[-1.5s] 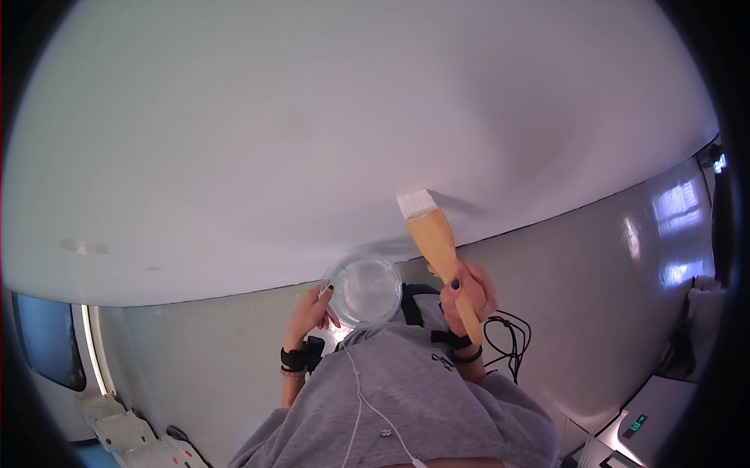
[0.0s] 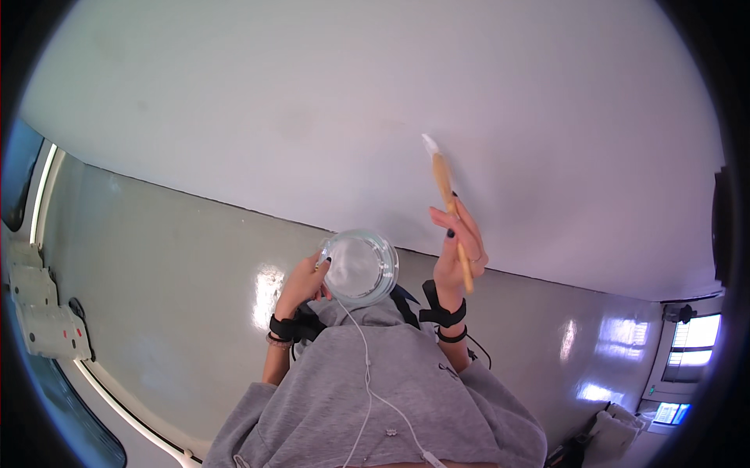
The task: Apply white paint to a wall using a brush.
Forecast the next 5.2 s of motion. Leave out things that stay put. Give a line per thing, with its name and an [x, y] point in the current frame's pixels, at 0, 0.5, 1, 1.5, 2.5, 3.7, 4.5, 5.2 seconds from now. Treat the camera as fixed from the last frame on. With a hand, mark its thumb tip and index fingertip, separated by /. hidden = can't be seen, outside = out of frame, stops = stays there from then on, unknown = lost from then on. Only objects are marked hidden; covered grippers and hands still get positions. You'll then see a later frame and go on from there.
wooden paintbrush: [446, 197] [420, 192] [432, 214] [472, 194] [468, 198] [465, 199] [486, 189] [467, 194]
right hand: [453, 225]/[455, 212] [412, 220]/[404, 208] [428, 245]/[425, 230] [494, 222]/[487, 207] [490, 226]/[486, 212] [477, 219]/[473, 208] [505, 216]/[500, 204] [485, 216]/[481, 204]

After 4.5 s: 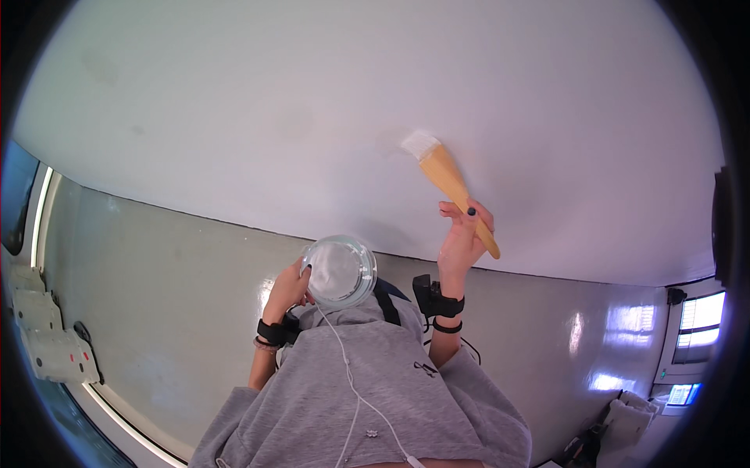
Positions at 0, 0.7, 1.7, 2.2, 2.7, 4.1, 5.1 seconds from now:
wooden paintbrush: [451, 186] [437, 194] [469, 190] [434, 175] [486, 190] [352, 273] [353, 276]
clear plastic paint tub: [340, 271] [341, 273] [342, 272] [340, 271] [338, 270] [339, 272] [354, 289]
left hand: [308, 269]/[312, 262] [311, 269]/[313, 263] [311, 268]/[311, 264] [310, 269]/[308, 264] [308, 268]/[308, 263] [324, 272]/[316, 259] [338, 299]/[324, 275]
right hand: [472, 211]/[468, 199] [456, 213]/[452, 202] [486, 215]/[484, 205] [454, 196]/[449, 185] [498, 216]/[497, 206] [353, 272]/[352, 272] [360, 278]/[358, 272]

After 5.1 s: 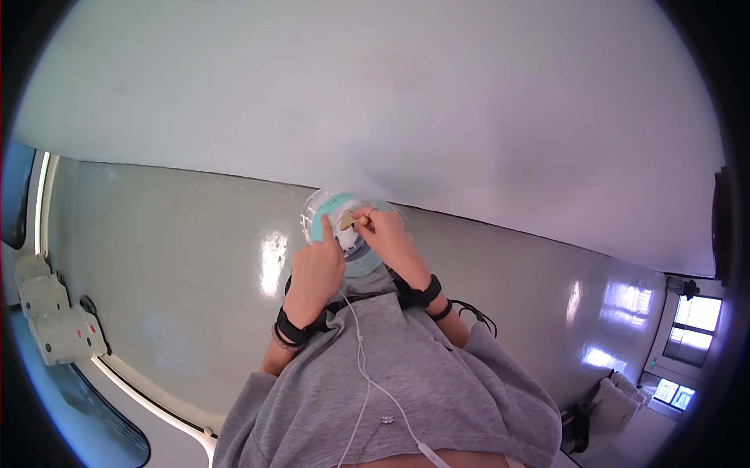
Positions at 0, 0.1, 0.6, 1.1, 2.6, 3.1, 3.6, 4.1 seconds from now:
wooden paintbrush: [354, 221] [357, 222] [399, 227] [396, 231] [475, 119] [472, 116] [484, 120] [474, 116]
clear plastic paint tub: [354, 234] [355, 233] [361, 232] [363, 229] [396, 167] [398, 166] [385, 162] [392, 180]
left hand: [336, 245]/[323, 219] [336, 243]/[322, 217] [324, 233]/[318, 217] [331, 227]/[325, 219] [357, 134]/[354, 159] [360, 133]/[356, 159] [347, 131]/[344, 157] [356, 148]/[351, 175]
right hand: [361, 223]/[359, 217] [365, 227]/[365, 218] [439, 230]/[431, 225] [441, 224]/[423, 221] [546, 150]/[525, 150] [543, 148]/[521, 147] [546, 156]/[525, 156] [545, 151]/[520, 147]

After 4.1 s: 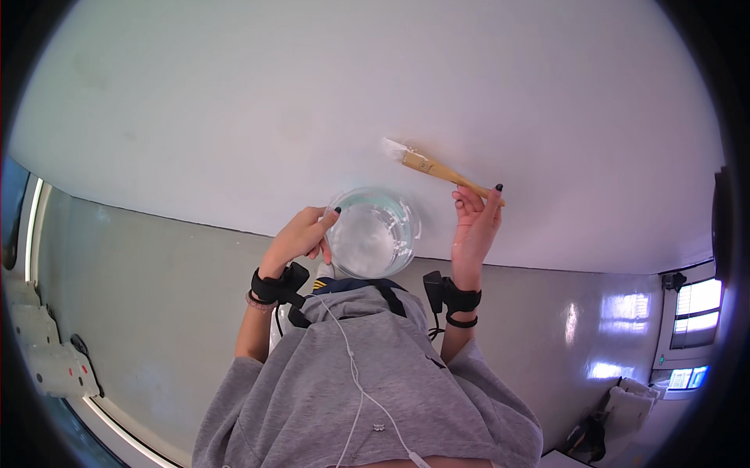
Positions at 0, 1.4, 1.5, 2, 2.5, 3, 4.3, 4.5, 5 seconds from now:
wooden paintbrush: [438, 170] [440, 163] [444, 164] [481, 186] [421, 154] [474, 173] [466, 269] [461, 242] [467, 212]
clear plastic paint tub: [371, 233] [346, 238] [340, 236] [334, 222] [349, 230] [346, 236] [348, 248] stops
left hand: [339, 208]/[336, 231] [312, 219]/[315, 236] [308, 217]/[312, 233] [306, 202]/[305, 223] [318, 216]/[320, 228] [318, 224]/[320, 235] [320, 236]/[325, 237] [319, 234]/[326, 228] [313, 244]/[322, 238]
right hand: [502, 191]/[481, 191] [501, 185]/[484, 188] [504, 189]/[487, 191] [522, 220]/[503, 213] [475, 167]/[458, 172] [516, 195]/[502, 195] [504, 311]/[489, 307] [498, 279]/[486, 277] [506, 241]/[496, 237]

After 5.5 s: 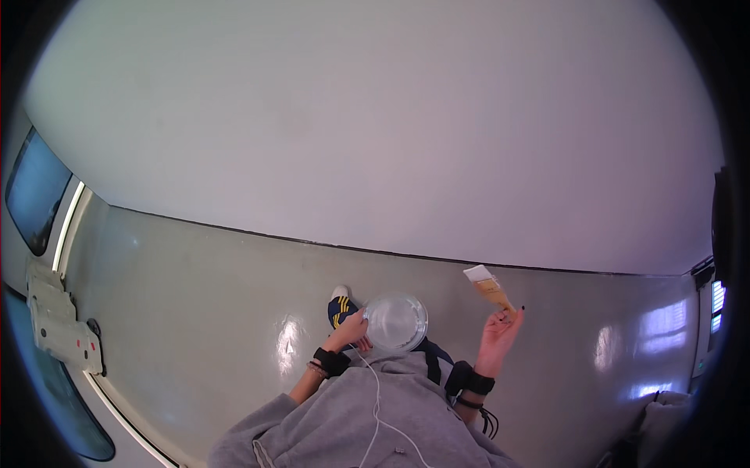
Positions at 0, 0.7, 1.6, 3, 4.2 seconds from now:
wooden paintbrush: [493, 291] [444, 243] [433, 201] [430, 203] [448, 186]
clear plastic paint tub: [395, 323] [368, 328] [389, 268] [403, 245] [390, 245]
left hand: [364, 321]/[368, 311] [338, 334]/[345, 324] [355, 266]/[359, 266] [375, 242]/[372, 249] [363, 244]/[365, 253]
right hand: [523, 310]/[513, 311] [497, 255]/[481, 255] [484, 220]/[471, 220] [479, 204]/[465, 212] [488, 205]/[475, 204]

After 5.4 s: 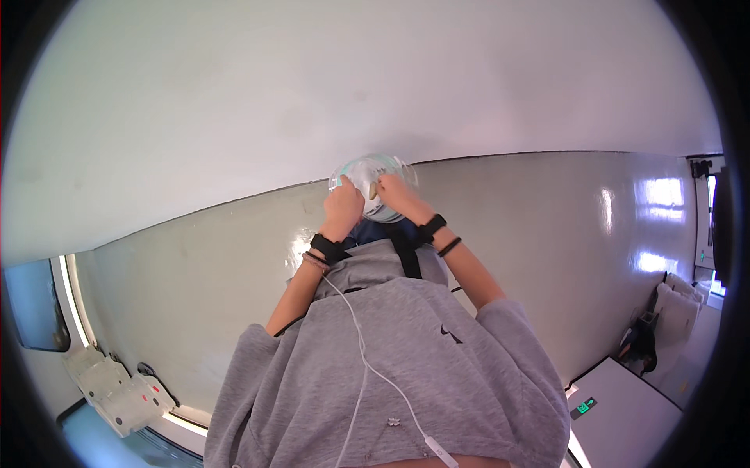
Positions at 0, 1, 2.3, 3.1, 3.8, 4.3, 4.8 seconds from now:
wooden paintbrush: [374, 187] [401, 151] [391, 143] [397, 159] [397, 157] [402, 137] [396, 130]
clear plastic paint tub: [374, 187] [377, 141] [380, 143] [377, 145] stops
left hand: [354, 190]/[342, 181] [346, 147]/[349, 154] [345, 141]/[352, 155] [343, 144]/[351, 152] [337, 147]/[345, 152] [345, 148]/[353, 156] [342, 148]/[349, 156]
right hand: [378, 186]/[383, 190] [441, 187]/[428, 181] [426, 178]/[416, 173] [431, 192]/[424, 186] [432, 185]/[426, 182] [432, 170]/[425, 164] [425, 163]/[418, 158]

